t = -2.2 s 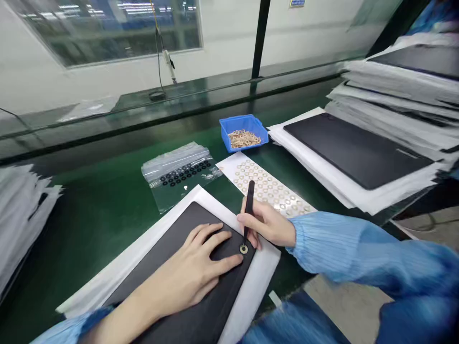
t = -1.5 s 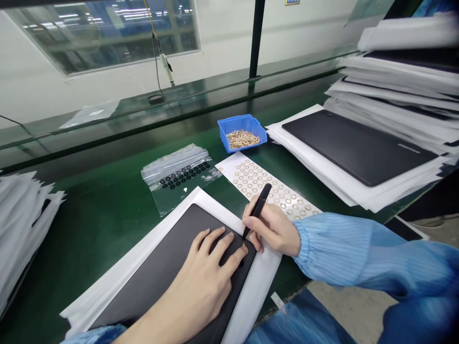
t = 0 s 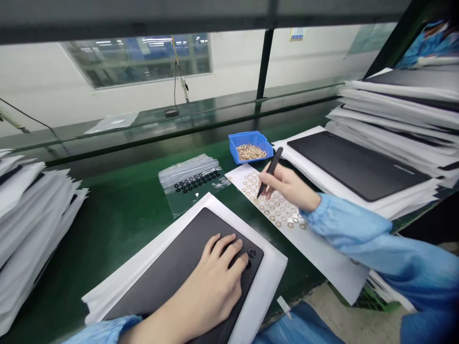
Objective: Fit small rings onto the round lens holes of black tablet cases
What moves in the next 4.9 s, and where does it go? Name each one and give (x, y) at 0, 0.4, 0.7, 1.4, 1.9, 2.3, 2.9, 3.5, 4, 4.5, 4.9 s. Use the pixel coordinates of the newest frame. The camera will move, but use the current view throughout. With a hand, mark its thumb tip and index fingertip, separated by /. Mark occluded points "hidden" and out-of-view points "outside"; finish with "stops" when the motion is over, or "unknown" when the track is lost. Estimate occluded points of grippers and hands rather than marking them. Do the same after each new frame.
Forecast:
black tweezers: (270, 171) (256, 126) (231, 137) (181, 179) (181, 182) (181, 181) (181, 180) (178, 166) (259, 232) (261, 235) (262, 242)
small black lens ring: hidden hidden hidden hidden hidden hidden hidden (171, 176) (251, 253) stops
left hand: (236, 273)/(250, 261) (237, 274)/(248, 264) (241, 274)/(246, 267) (167, 195)/(159, 189) (165, 189)/(160, 186) (164, 183)/(162, 181) (169, 181)/(167, 178) (167, 182)/(163, 179) (222, 246)/(226, 245) (226, 249)/(232, 252) (227, 249)/(232, 251)
right hand: (255, 175)/(262, 178) (245, 129)/(245, 132) (223, 141)/(226, 147) (174, 184)/(173, 181) (174, 185)/(173, 181) unknown

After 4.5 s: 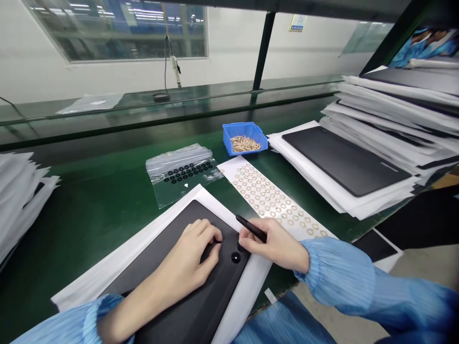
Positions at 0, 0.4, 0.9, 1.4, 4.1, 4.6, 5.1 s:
black tweezers: (252, 229) (253, 236) (273, 220) (270, 225) (259, 228) (259, 227) (263, 227)
left hand: (216, 243)/(222, 246) (217, 244)/(222, 245) (225, 265)/(246, 249) (222, 266)/(246, 252) unknown
right hand: (242, 243)/(243, 246) (242, 244)/(247, 251) (253, 219)/(253, 233) (246, 231)/(250, 238) (243, 236)/(252, 235) (245, 237)/(254, 235) (247, 235)/(252, 236)

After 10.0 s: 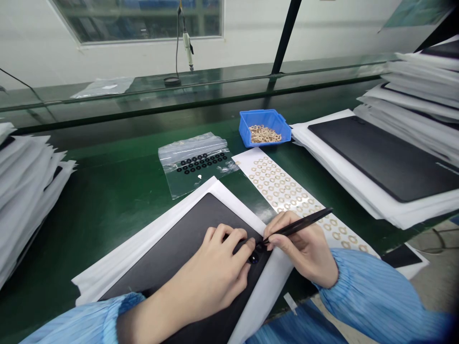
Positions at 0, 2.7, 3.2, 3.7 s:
black tweezers: (296, 226) (238, 183) (268, 157) (272, 154)
black tablet case: (185, 269) (236, 245) (238, 232) (197, 243)
white foam sheet: (186, 268) (245, 244) (246, 228) (205, 244)
small black lens ring: (260, 247) (258, 246) (278, 217) (277, 206)
right hand: (271, 235)/(272, 239) (225, 194)/(235, 199) (245, 182)/(252, 165) (254, 164)/(256, 155)

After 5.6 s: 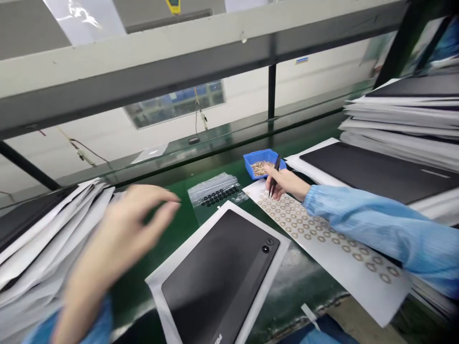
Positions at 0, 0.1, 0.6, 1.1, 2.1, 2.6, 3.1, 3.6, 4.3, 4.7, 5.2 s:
black tweezers: (275, 176) (273, 178) (273, 180) (273, 189) (274, 210) (275, 211) (279, 214) (279, 213) (278, 215) (284, 205) (265, 154)
small tan adhesive ring: hidden hidden hidden (266, 214) (270, 237) (270, 238) (271, 237) (271, 236) (270, 237) (273, 232) hidden
left hand: (169, 221)/(172, 214) (234, 219)/(235, 216) (264, 217)/(265, 205) (264, 216)/(266, 205) (260, 262)/(274, 251) (260, 263)/(274, 251) (267, 260)/(274, 241) (265, 258)/(274, 242) (259, 253)/(267, 242) stops
right hand: (261, 167)/(267, 186) (259, 175)/(266, 186) (262, 183)/(269, 185) (261, 194)/(268, 199) (263, 214)/(271, 222) (264, 217)/(271, 222) (269, 219)/(272, 225) (266, 220)/(272, 225) (268, 222)/(272, 227) (275, 206)/(278, 215) (256, 154)/(258, 156)

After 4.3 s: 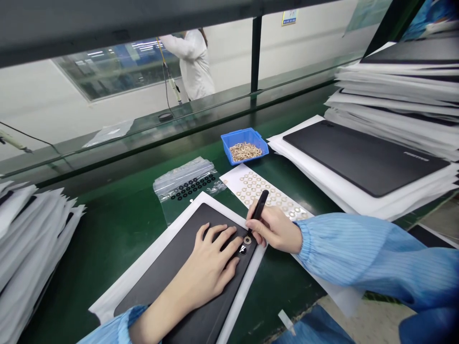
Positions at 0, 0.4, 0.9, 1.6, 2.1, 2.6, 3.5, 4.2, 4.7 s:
black tweezers: (257, 212) (264, 202) (244, 135) (176, 182) (173, 195) (172, 190) (251, 221) (271, 219) (270, 219)
black tablet case: (189, 273) (189, 273) (189, 273) (189, 273) (189, 273) (189, 273) (188, 287) (190, 280) (190, 280)
left hand: (235, 258)/(245, 242) (235, 257)/(244, 242) (235, 259)/(244, 246) (157, 199)/(151, 194) unknown
right hand: (246, 222)/(250, 227) (254, 204)/(257, 212) (234, 135)/(236, 138) (173, 187)/(173, 183) (169, 200)/(167, 194) (164, 194)/(166, 191) (246, 238)/(247, 240) (253, 217)/(254, 231) (249, 229)/(255, 231)

